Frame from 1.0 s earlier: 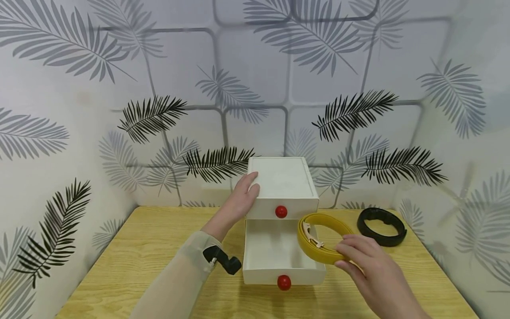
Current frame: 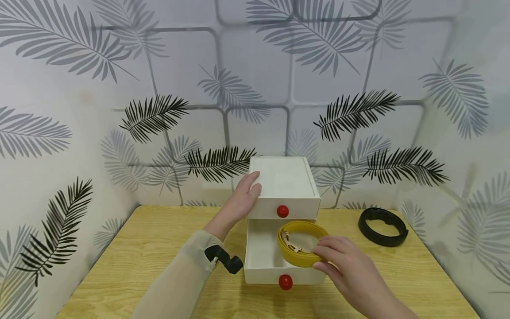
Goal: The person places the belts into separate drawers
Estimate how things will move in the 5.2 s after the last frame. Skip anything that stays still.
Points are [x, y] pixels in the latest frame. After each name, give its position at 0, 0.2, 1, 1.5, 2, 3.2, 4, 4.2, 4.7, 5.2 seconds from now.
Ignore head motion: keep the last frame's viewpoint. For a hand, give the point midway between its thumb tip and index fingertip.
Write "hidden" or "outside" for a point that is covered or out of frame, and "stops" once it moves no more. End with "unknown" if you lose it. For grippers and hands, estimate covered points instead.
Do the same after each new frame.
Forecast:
coiled yellow belt: [304, 243] [301, 243] [291, 239] [287, 239] [284, 238] [282, 239] stops
right hand: [307, 251] [304, 251] [294, 246] [289, 243] [287, 244] [289, 249] [288, 254] [288, 254] [286, 251] [289, 245]

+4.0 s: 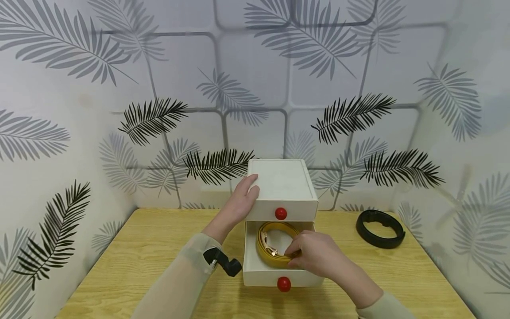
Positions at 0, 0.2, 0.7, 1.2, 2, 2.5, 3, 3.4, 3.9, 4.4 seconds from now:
right hand: [286, 256] [286, 256] [285, 253] [287, 247] [288, 251] [291, 262] [292, 273] [292, 284] [289, 288] [287, 289]

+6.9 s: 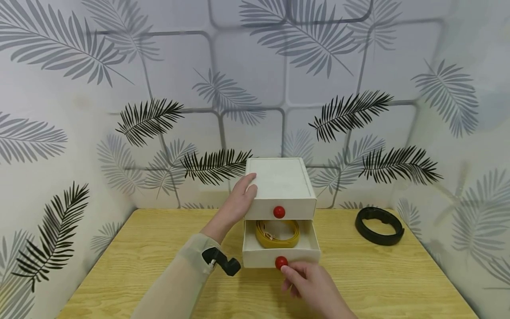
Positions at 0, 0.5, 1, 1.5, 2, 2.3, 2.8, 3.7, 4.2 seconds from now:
white drawer with red knob: [281, 246] [281, 242] [280, 239] [279, 236] [279, 234] [279, 232] stops
right hand: [281, 264] [279, 255] [278, 250] [277, 245] [277, 240] stops

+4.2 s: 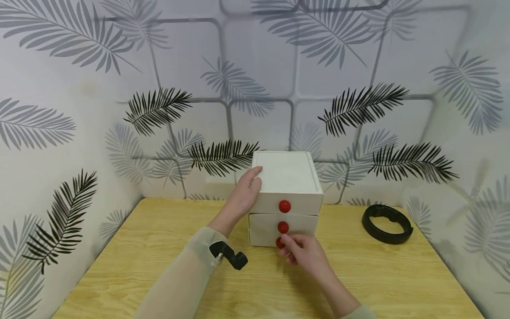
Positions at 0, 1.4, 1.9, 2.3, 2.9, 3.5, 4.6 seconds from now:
right hand: [280, 235] [281, 240] [280, 240] [279, 239] [278, 238] [278, 239] [277, 247]

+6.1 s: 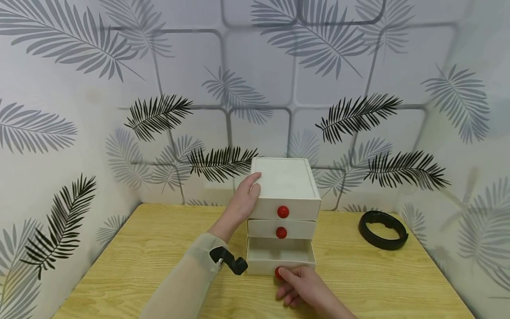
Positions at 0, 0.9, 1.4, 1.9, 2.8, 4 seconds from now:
white drawer with red knob: [280, 257] [280, 261] [281, 265] [281, 268] stops
right hand: [277, 268] [278, 278] [279, 285] [280, 292] [280, 295] [318, 290]

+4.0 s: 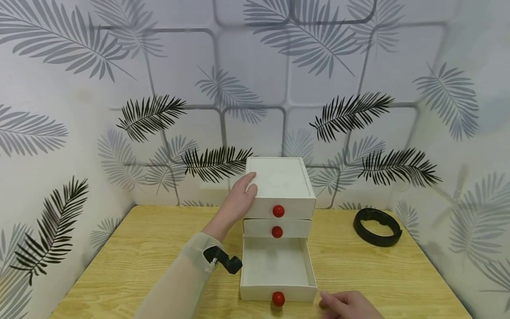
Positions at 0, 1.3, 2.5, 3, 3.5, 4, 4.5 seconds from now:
right hand: [314, 288] [352, 239] [381, 222] [386, 222] [387, 221] [384, 223] [386, 228]

